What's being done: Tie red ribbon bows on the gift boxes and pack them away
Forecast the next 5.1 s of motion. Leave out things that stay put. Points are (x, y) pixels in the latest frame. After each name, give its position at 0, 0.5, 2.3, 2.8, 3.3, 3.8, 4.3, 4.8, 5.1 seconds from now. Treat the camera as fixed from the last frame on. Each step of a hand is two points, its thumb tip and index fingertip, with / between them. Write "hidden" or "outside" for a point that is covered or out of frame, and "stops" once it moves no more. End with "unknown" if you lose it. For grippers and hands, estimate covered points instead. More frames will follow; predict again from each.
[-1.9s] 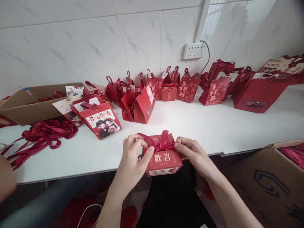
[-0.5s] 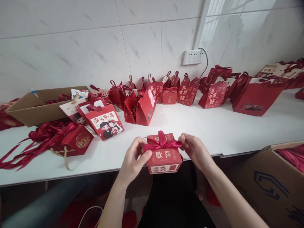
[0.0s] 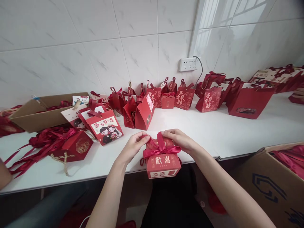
small red gift box with ribbon bow: (162, 158) (164, 163) (155, 161) (158, 148) (160, 134) (160, 131) (155, 124) (160, 126) (160, 128)
left hand: (151, 136)/(150, 140) (160, 135)/(155, 139) (140, 171)/(146, 166) (170, 198)/(178, 200) (152, 122)/(149, 116) (154, 123)/(151, 120) (154, 124)/(157, 122) (156, 130)/(161, 130) (159, 132)/(163, 127)
right hand: (160, 133)/(162, 141) (157, 135)/(158, 139) (208, 180)/(189, 182) (196, 167)/(191, 161) (169, 138)/(167, 122) (155, 124)/(156, 124) (161, 137)/(158, 141) (165, 122)/(165, 124) (165, 122)/(165, 124)

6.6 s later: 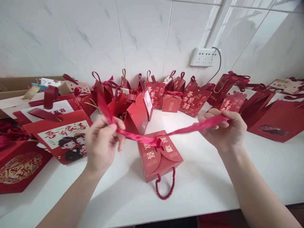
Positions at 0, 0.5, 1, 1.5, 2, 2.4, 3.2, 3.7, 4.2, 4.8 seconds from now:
small red gift box with ribbon bow: (160, 156) (161, 159) (166, 152) (165, 154) (163, 155) (171, 161) (172, 165) (169, 163) stops
left hand: (122, 128)/(121, 132) (122, 129)/(125, 140) (145, 142)/(144, 145) (146, 131)/(139, 139) (149, 143)/(139, 152) (153, 145)/(149, 157) (158, 137)/(167, 147) (159, 129)/(159, 129) (166, 145)/(161, 146) (167, 136)/(165, 142)
right hand: (215, 112)/(224, 125) (213, 109)/(203, 128) (194, 153)/(196, 163) (196, 154)/(198, 167) (182, 147)/(192, 158) (181, 140)/(172, 144) (165, 139)/(163, 139) (163, 140)/(163, 142) (168, 137)/(168, 140) (170, 136)/(170, 139)

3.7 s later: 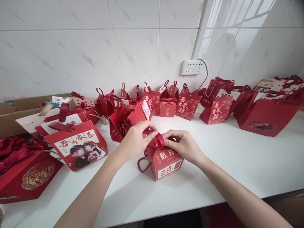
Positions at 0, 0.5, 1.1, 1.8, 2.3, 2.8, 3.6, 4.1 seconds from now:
left hand: (156, 132)/(156, 132) (162, 146)/(159, 147) (163, 137)/(162, 143) (161, 138)/(157, 141) (161, 138)/(156, 141) (151, 148)/(152, 151) (151, 150)/(153, 151) (151, 147)/(150, 153)
right hand: (159, 141)/(159, 143) (163, 138)/(163, 141) (165, 137)/(166, 140) (165, 137)/(167, 138) (167, 144)/(167, 147) (176, 142)/(177, 148) (174, 148)/(180, 148) (169, 142)/(171, 148)

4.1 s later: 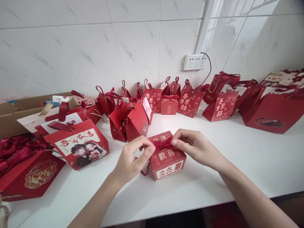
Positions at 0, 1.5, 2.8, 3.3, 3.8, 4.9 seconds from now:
small red gift box with ribbon bow: (166, 156) (168, 157) (172, 162) (173, 163) (172, 164) (168, 160)
left hand: (152, 146)/(152, 152) (154, 152)/(145, 152) (169, 147)/(170, 150) (169, 151)/(172, 151) (171, 153)/(174, 155) (151, 146)/(151, 146)
right hand: (171, 141)/(173, 147) (182, 148)/(182, 139) (180, 143)/(182, 148) (176, 126)/(178, 132) (162, 126)/(171, 130) (155, 167)/(178, 143)

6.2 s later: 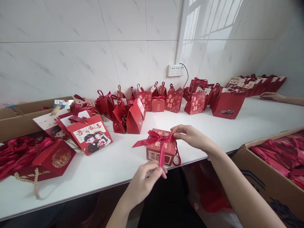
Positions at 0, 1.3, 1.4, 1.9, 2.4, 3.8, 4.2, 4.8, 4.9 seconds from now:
small red gift box with ribbon bow: (161, 148) (164, 150) (164, 151) (164, 151) (165, 150) (176, 152) (193, 158) (239, 167) (242, 171)
left hand: (162, 169)/(164, 182) (176, 172)/(179, 183) (172, 185)/(172, 190) (152, 137)/(146, 151) (150, 143)/(144, 158) (187, 171)/(196, 171) (176, 163)/(178, 165) (208, 157)/(205, 151) (213, 160)/(214, 152)
right hand: (172, 135)/(172, 137) (176, 159)/(180, 175) (180, 158)/(184, 173) (170, 135)/(176, 144) (171, 133)/(175, 141) (178, 167)/(194, 134) (191, 175)/(219, 141) (232, 186)/(275, 153) (236, 191)/(274, 155)

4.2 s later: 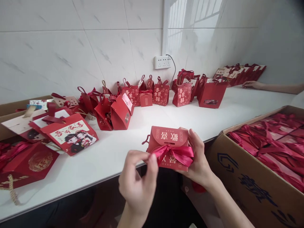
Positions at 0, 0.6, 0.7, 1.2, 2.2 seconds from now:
small red gift box with ribbon bow: (169, 149) (211, 152) (213, 155) (210, 174) (224, 176)
left hand: (152, 155)/(152, 157) (183, 147)/(182, 141) (188, 148)/(189, 141) (203, 178)/(194, 177) (206, 172)/(197, 182)
right hand: (170, 164)/(192, 130) (206, 170)/(240, 137) (209, 174)/(240, 138) (209, 194)/(223, 145) (222, 199)/(249, 153)

